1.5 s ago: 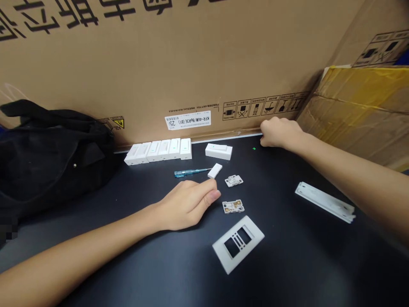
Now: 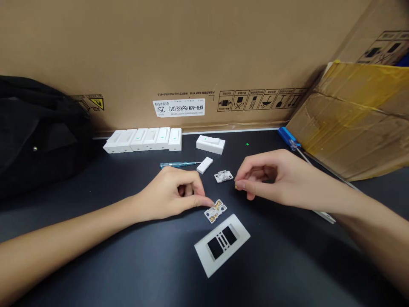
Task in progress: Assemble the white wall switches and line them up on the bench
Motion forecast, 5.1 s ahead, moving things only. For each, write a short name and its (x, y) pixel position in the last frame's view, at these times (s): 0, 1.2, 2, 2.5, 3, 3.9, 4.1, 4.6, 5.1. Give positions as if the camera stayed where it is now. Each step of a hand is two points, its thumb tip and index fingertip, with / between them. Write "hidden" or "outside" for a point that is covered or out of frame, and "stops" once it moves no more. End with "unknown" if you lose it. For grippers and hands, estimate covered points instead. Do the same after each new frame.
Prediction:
tiny brass contact piece: (236, 185) (233, 204) (231, 197) (212, 197) (213, 193) (218, 198) (217, 200) (218, 204) hidden
left hand: (213, 201)/(199, 201) (200, 210)/(218, 202) (214, 218)/(216, 198) (212, 205)/(211, 202) (211, 198)/(214, 197) (209, 211)/(211, 199) (210, 210)/(211, 205) (214, 212)/(214, 207) (214, 213)/(215, 209)
right hand: (237, 193)/(239, 189) (236, 209)/(236, 211) (235, 201)/(237, 201) (211, 204)/(214, 196) (211, 202)/(214, 195) (226, 195)/(224, 207) (225, 197)/(224, 208) (224, 200)/(226, 213) (224, 200)/(229, 214)

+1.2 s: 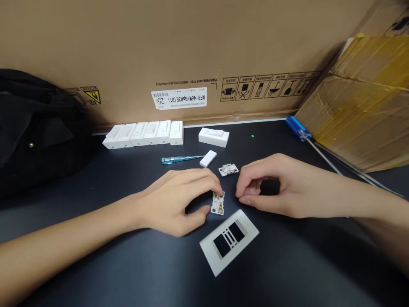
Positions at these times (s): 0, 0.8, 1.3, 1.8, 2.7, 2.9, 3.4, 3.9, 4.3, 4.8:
tiny brass contact piece: (239, 199) (237, 192) (217, 193) (218, 188) (223, 194) (222, 195) (223, 199) hidden hidden hidden
left hand: (204, 206)/(223, 197) (220, 213)/(220, 193) (217, 201)/(216, 197) (216, 194)/(220, 192) (214, 207)/(215, 195) (215, 205)/(216, 200) (219, 208)/(219, 203) stops
right hand: (243, 205)/(243, 207) (241, 195)/(244, 196) (216, 199)/(220, 191) (216, 198)/(219, 190) (231, 190)/(230, 202) (230, 192)/(229, 203) (230, 195)/(232, 208) (230, 195)/(235, 210) (229, 195)/(238, 211) (230, 197)/(232, 210)

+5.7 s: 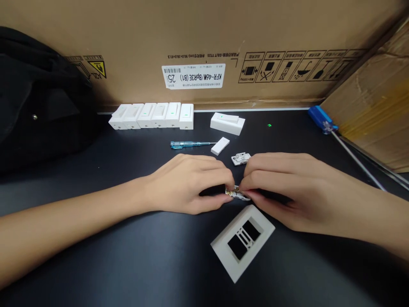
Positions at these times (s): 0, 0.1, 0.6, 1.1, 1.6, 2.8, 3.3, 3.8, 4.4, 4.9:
left hand: (230, 199)/(229, 192) (231, 200)/(231, 190) (230, 191)/(234, 198) (227, 190)/(231, 198) (229, 199)/(234, 194) stops
right hand: (251, 188)/(248, 200) (250, 189)/(246, 198) (247, 190)/(244, 194) (245, 192)/(242, 197) (252, 189)/(252, 199) (251, 195)/(248, 202) (261, 197)/(251, 208) (262, 195)/(255, 210) stops

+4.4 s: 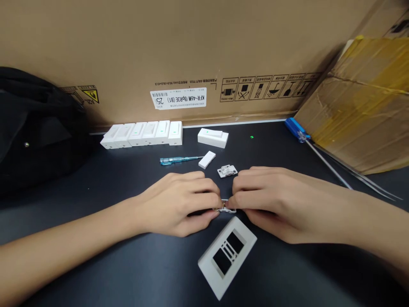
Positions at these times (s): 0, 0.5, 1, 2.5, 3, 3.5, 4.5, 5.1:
small white switch mechanism cover: (227, 171) (227, 171) (227, 171) (227, 171) (228, 174) (227, 177) (224, 187) (224, 192)
left hand: (216, 213)/(218, 210) (217, 212)/(217, 209) (216, 212)/(219, 208) (210, 214)/(217, 202) (206, 198)/(215, 190) (219, 193)/(216, 173) (214, 199)/(214, 182) (216, 218)/(210, 189)
right hand: (244, 205)/(240, 219) (244, 207)/(241, 219) (251, 191)/(243, 198) (258, 143)/(249, 138) (230, 177)/(220, 170) (231, 183)/(223, 174) (227, 193)/(232, 187) (225, 204)/(231, 197)

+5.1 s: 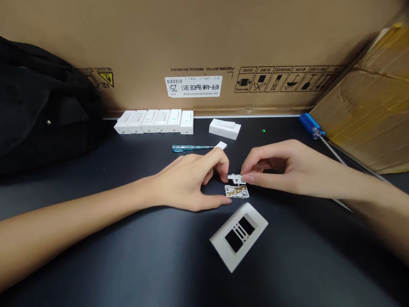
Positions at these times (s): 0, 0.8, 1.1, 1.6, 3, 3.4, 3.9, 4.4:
white switch mechanism base with brass terminals: (236, 192) (238, 192) (238, 192) (238, 190) (227, 185) (228, 186) (226, 184) (220, 172)
small white switch mechanism cover: (237, 179) (238, 188) (238, 188) (238, 186) (227, 182) (228, 183) (226, 181) (220, 170)
white switch housing with rectangular opening: (239, 236) (239, 236) (239, 236) (239, 236) (239, 236) (239, 236) (239, 236) (247, 201)
small white rocker button: (220, 147) (220, 147) (220, 147) (220, 147) (238, 160) (251, 165) stops
left hand: (228, 203)/(223, 176) (227, 197)/(228, 189) (229, 198)/(228, 192) (228, 196)/(224, 194) (221, 196)/(233, 175) (223, 190)/(237, 175) (224, 189)/(229, 175) (220, 177)/(222, 166)
right hand: (240, 189)/(245, 184) (245, 197)/(245, 193) (243, 198)/(244, 195) (242, 194)/(248, 196) (244, 167)/(239, 163) (252, 175)/(243, 165) (256, 193)/(242, 179) (260, 201)/(247, 198)

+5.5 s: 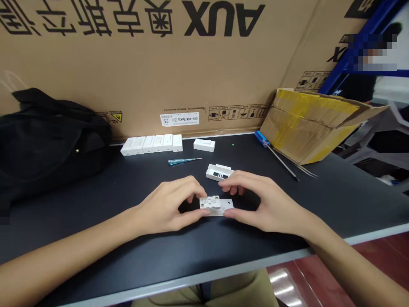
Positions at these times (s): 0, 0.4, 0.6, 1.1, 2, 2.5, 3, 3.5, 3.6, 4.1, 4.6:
white switch mechanism base with brass terminals: (210, 204) (224, 199) (217, 204) (213, 206) (214, 209) (215, 210) (214, 212) (211, 214) (209, 212) stops
small white switch mechanism cover: (210, 201) (224, 197) (217, 201) (213, 204) (214, 206) (215, 208) (214, 209) (211, 212) (209, 210) stops
white switch housing with rectangular opening: (220, 173) (220, 173) (220, 173) (220, 173) (220, 173) (221, 173) (242, 159) (236, 155) (235, 157) (253, 159) (256, 172)
flat white switch back plate: (219, 208) (214, 207) (213, 207) (213, 208) (216, 209) (214, 211) (213, 213) (211, 215) (209, 213) stops
left hand: (205, 210)/(205, 199) (205, 218)/(205, 194) (204, 215)/(207, 199) (206, 217)/(211, 204) (205, 216)/(205, 211) (204, 220)/(205, 210) (202, 224)/(202, 210) (205, 229)/(213, 209) (206, 227)/(211, 209) (204, 224)/(208, 208) (205, 223)/(210, 207)
right hand: (223, 215)/(217, 194) (227, 202)/(223, 199) (222, 205)/(219, 203) (221, 206)/(215, 207) (225, 207)/(225, 212) (227, 183)/(221, 168) (241, 160)/(241, 153) (230, 169)/(227, 166) (237, 163)/(229, 156) (244, 159)/(243, 154) (244, 179)/(255, 171)

